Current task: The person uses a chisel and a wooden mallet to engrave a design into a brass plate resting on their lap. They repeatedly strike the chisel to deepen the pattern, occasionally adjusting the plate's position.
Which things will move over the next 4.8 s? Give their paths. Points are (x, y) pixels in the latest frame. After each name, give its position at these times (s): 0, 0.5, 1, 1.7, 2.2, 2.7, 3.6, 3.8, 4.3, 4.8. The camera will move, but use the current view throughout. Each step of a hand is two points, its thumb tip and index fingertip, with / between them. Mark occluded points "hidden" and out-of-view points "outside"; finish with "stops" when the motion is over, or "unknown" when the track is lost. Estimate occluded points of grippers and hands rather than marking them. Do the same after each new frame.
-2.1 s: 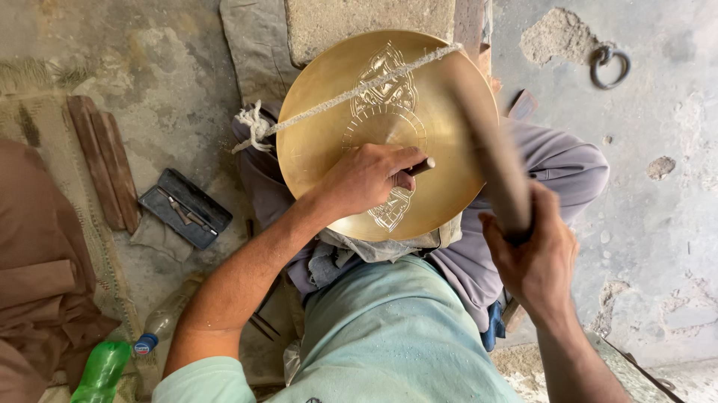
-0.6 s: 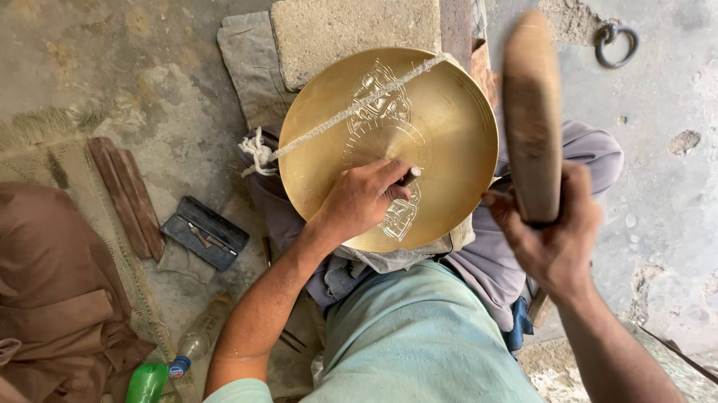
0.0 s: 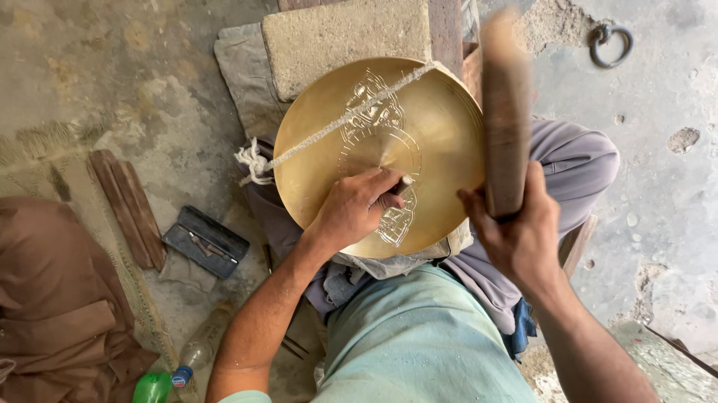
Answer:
wooden mallet: (505, 123) (463, 173) (436, 187) (486, 154) (437, 189) (471, 173) (425, 202) (497, 183) (557, 192) (466, 254)
small metal chisel: (402, 185) (401, 189) (396, 195) (399, 191) (391, 197) (391, 196) (385, 205) (323, 203) (273, 223) (273, 241)
left hand: (394, 198)/(400, 183) (395, 199)/(397, 186) (395, 201)/(402, 193) (394, 201)/(397, 188) (391, 203)/(401, 190) (386, 205)/(393, 194) (389, 207)/(391, 202) (336, 206)/(332, 208) (280, 216)/(273, 213) (285, 227)/(278, 224)
right hand: (468, 196)/(502, 178) (482, 209)/(504, 179) (479, 213)/(495, 190) (475, 211)/(500, 180) (474, 221)/(492, 197) (467, 216)/(496, 195) (469, 235)/(482, 216) (503, 231)/(528, 213) (513, 206)/(528, 199) (488, 202)/(495, 177)

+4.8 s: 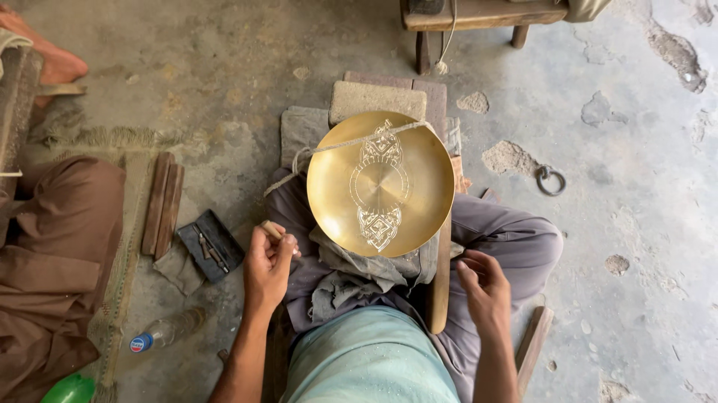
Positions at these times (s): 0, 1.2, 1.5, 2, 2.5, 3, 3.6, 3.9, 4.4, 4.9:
wooden mallet: (441, 274) (441, 274) (441, 274) (441, 274) (441, 274) (441, 274) (441, 274) (441, 274) (436, 272) (508, 251)
small metal chisel: (280, 237) (282, 134) (291, 174) (293, 213) hidden hidden hidden (247, 264) (252, 214) (337, 148)
engraved brass plate: (380, 184) (362, 177) (372, 185) (373, 184) (376, 179) stops
knotted white rope: (357, 141) (360, 167) (366, 191) (361, 201) (371, 189) stops
left hand: (294, 227)/(289, 226) (306, 115)/(293, 107) (306, 153)/(302, 158) (305, 193)/(303, 197) (254, 249)/(245, 246) (275, 316)/(274, 292) (251, 252)/(246, 238) (254, 246)/(243, 236) (260, 200)/(247, 198) (361, 150)/(341, 147)
right hand: (457, 255)/(464, 242) (410, 136)/(421, 159) (428, 157)/(433, 153) (392, 144)/(422, 123) (508, 235)/(506, 253) (464, 244)/(469, 254) (467, 253)/(473, 263) (454, 247)/(457, 253) (424, 229)/(418, 228) (495, 278)/(510, 271)

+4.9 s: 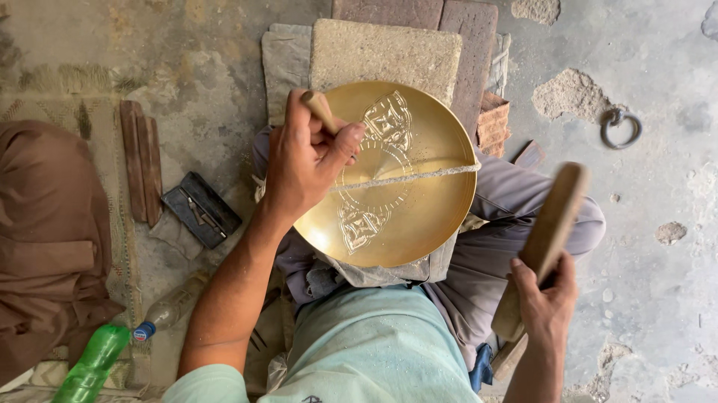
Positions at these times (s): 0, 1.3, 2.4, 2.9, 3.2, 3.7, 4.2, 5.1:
wooden mallet: (541, 252) (591, 163) (602, 134) (553, 125) (527, 149) (564, 131) (560, 121) (524, 154)
small metal chisel: (328, 120) (432, 101) (429, 102) (429, 104) (421, 105) (418, 102) stops
left hand: (359, 125)/(334, 116) (434, 114)/(459, 75) (425, 116)/(442, 83) (414, 119)/(431, 94) (408, 117)/(427, 94) (405, 115)/(425, 88) (395, 112)/(421, 93) (386, 113)/(413, 96)
right hand: (518, 259)/(537, 246) (545, 211)/(590, 187) (560, 197)/(594, 157) (566, 190)/(575, 150) (548, 185)/(551, 144) (563, 206)/(585, 162) (546, 184)/(571, 142) (541, 205)/(547, 164)

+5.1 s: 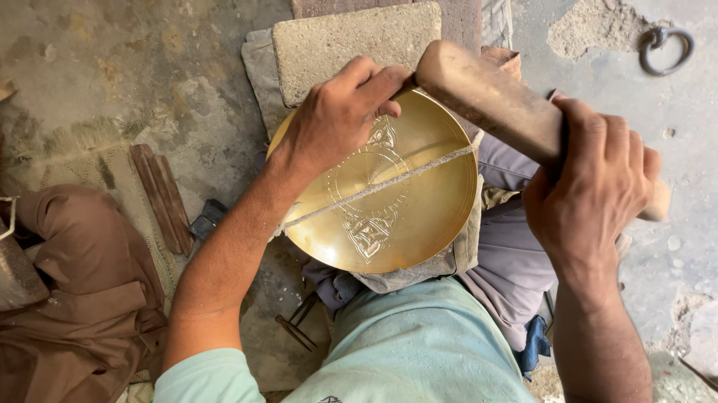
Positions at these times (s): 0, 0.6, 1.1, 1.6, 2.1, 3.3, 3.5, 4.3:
wooden mallet: (536, 127) (611, 102) (539, 103) (549, 101) (537, 113) (572, 93) (547, 108) (576, 86)
left hand: (378, 103)/(402, 80) (385, 98)/(398, 74) (377, 106)/(396, 80) (371, 105)/(392, 78) (381, 102)/(397, 79) (394, 99)/(404, 77) stops
right hand: (573, 168)/(572, 122) (584, 158)/(617, 107) (576, 146)/(585, 99) (556, 146)/(586, 101) (569, 136)/(573, 90) (585, 136)/(595, 85) (600, 128)/(589, 95) (588, 132)/(588, 92)

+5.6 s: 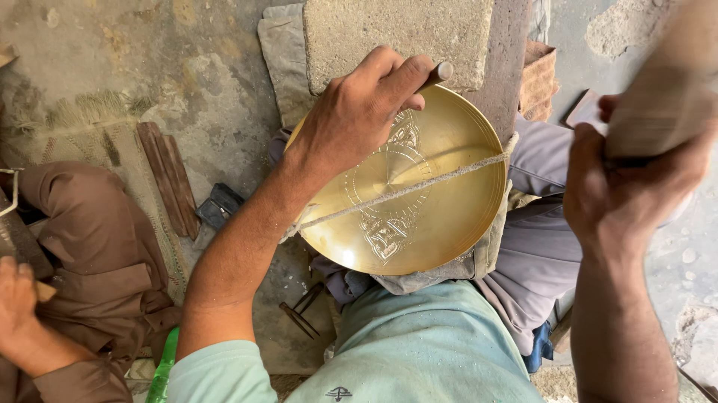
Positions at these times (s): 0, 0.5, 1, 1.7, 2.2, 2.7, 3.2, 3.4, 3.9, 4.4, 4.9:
wooden mallet: (662, 95) (630, 95) (567, 108) (563, 116) (564, 115) (569, 106) (562, 104) (681, 102) (563, 97) (574, 85) (667, 76)
small metal chisel: (432, 77) (425, 83) (415, 80) (401, 81) (409, 82) (396, 83) (398, 86) (393, 85) (399, 78) (417, 77) (430, 71)
left hand: (411, 93)/(428, 72) (401, 97)/(422, 74) (401, 97)/(415, 74) (396, 96)/(407, 70) (393, 98)/(406, 74) (391, 99)/(403, 72) (392, 101)/(404, 74) (393, 101)/(398, 72) (395, 96)/(403, 70) (396, 93)/(413, 69) (412, 86)/(420, 66)
right hand: (600, 134)/(650, 80) (603, 132)/(631, 98) (591, 141)/(592, 98) (597, 114)/(597, 99) (597, 134)/(589, 91) (585, 118)/(607, 73) (592, 139)/(606, 90) (585, 123)/(668, 72) (573, 123)/(599, 80) (610, 117)/(620, 69) (608, 114)/(660, 61)

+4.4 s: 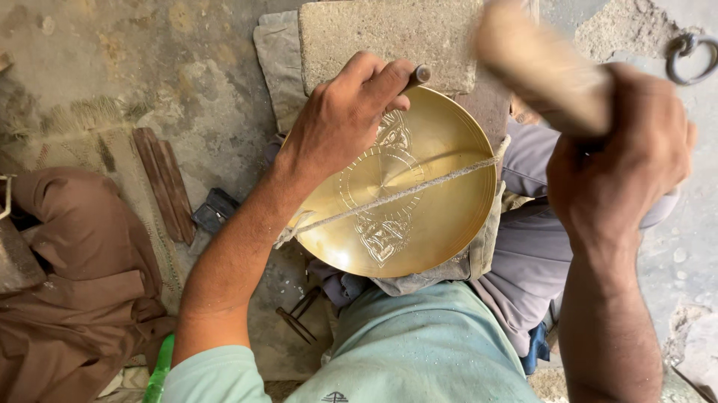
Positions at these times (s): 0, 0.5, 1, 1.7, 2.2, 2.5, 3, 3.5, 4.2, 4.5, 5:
wooden mallet: (563, 87) (652, 78) (650, 84) (583, 89) (582, 89) (576, 95) (567, 112) (626, 221) (625, 230) (629, 228) (664, 168)
small metal chisel: (411, 81) (424, 74) (431, 73) (430, 71) (432, 73) (428, 75) (431, 72) (262, 173) (302, 202) (321, 166) (379, 61)
left hand: (391, 97)/(407, 73) (407, 90)/(414, 69) (407, 89)/(415, 75) (411, 87)/(417, 65) (405, 88)/(409, 76) (398, 86)/(408, 74) (402, 76)/(419, 65) (291, 176)/(270, 161) (325, 205)/(306, 194) (346, 170)/(327, 161) (415, 51)/(392, 10)
right hand: (598, 118)/(606, 71) (597, 115)/(644, 63) (600, 121)/(637, 77) (625, 111)/(604, 79) (620, 123)/(625, 84) (619, 124)/(614, 85) (609, 132)/(600, 94) (591, 225)/(618, 221) (592, 211)/(609, 208) (592, 208)/(611, 205) (610, 189)/(651, 155)

